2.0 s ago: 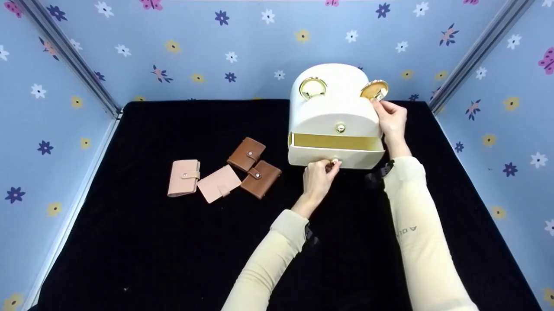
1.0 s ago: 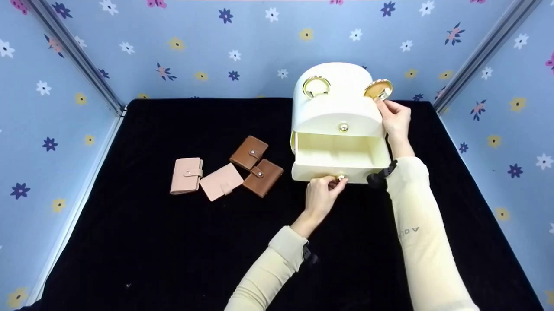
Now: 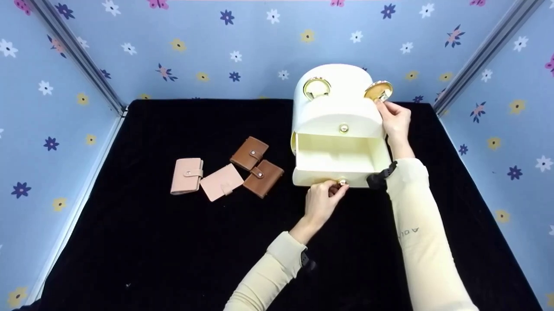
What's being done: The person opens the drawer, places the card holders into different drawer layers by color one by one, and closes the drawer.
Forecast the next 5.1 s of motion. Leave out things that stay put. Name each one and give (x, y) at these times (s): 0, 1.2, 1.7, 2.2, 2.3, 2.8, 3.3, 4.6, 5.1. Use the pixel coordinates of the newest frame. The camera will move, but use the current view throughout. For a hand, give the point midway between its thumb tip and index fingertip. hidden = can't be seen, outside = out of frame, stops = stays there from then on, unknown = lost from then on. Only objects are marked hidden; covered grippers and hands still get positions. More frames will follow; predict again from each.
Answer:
brown leather card holder: (263, 178) (263, 178) (263, 178) (264, 176) (264, 176) (266, 177) (266, 176) (268, 175) (272, 168)
left hand: (338, 184) (297, 190) (276, 182) (263, 174) (262, 173) (262, 172) (262, 174) (262, 174) (265, 167)

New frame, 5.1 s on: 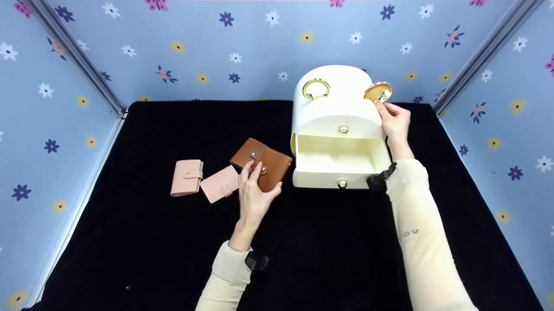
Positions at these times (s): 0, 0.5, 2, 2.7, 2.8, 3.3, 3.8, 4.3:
brown leather card holder: (272, 170) (287, 166) (332, 152) (344, 153) (335, 163) stops
left hand: (265, 169) (279, 166) (324, 152) (336, 151) (337, 151) (329, 141) (303, 130) (276, 127)

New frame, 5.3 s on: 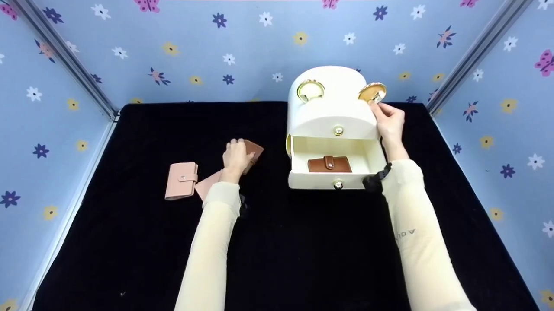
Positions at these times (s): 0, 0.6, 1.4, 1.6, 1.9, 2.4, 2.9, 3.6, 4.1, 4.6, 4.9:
brown leather card holder: (250, 153) (248, 154) (249, 154) (249, 154) (249, 153) (252, 148) (259, 146) (268, 147) (283, 150) (307, 150) (319, 150)
left hand: (243, 144) (242, 149) (242, 152) (242, 153) (241, 153) (243, 148) (248, 145) (255, 146) (269, 148) (291, 150) (303, 150)

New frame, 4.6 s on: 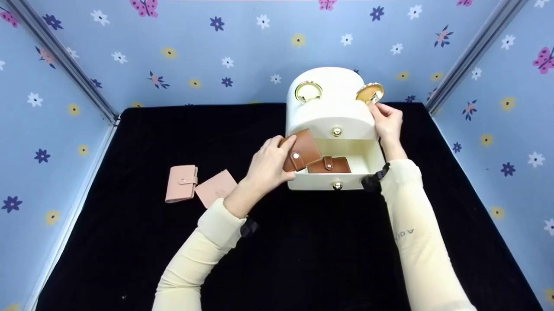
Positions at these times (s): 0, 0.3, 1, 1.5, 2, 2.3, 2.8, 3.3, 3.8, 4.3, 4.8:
brown leather card holder: (299, 151) (312, 151) (327, 154) (314, 159) stops
left hand: (289, 151) (301, 151) (318, 151) (322, 149) (324, 151) (324, 157) (326, 168) (329, 182) (332, 189) stops

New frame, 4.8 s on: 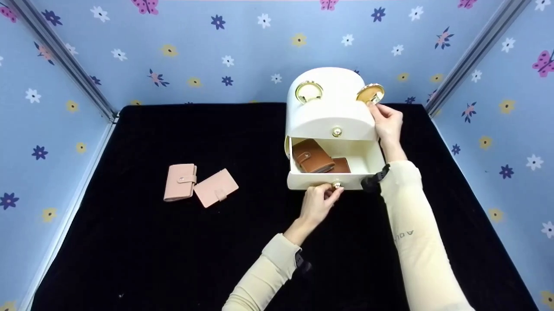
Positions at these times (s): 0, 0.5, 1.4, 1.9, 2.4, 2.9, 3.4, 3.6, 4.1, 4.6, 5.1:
white middle drawer with gold knob: (337, 174) (336, 169) (333, 154) (331, 151) stops
left hand: (334, 187) (332, 181) (327, 164) (327, 156) (327, 153) (327, 153) (324, 159) (322, 162) stops

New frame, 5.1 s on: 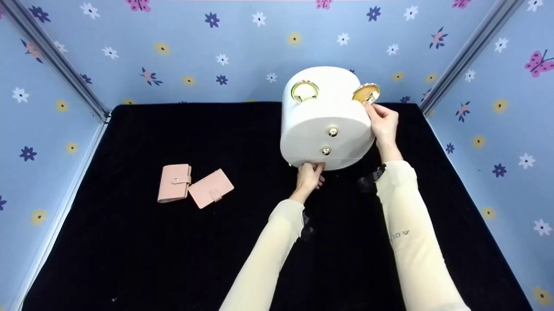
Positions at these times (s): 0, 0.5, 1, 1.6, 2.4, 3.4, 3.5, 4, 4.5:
white bottom drawer with gold knob: (323, 162) (322, 162) (323, 166) (325, 172) (325, 179) (327, 183) stops
left hand: (318, 164) (318, 167) (319, 173) (322, 183) (324, 199) (325, 208) (324, 208) (323, 212) (312, 215)

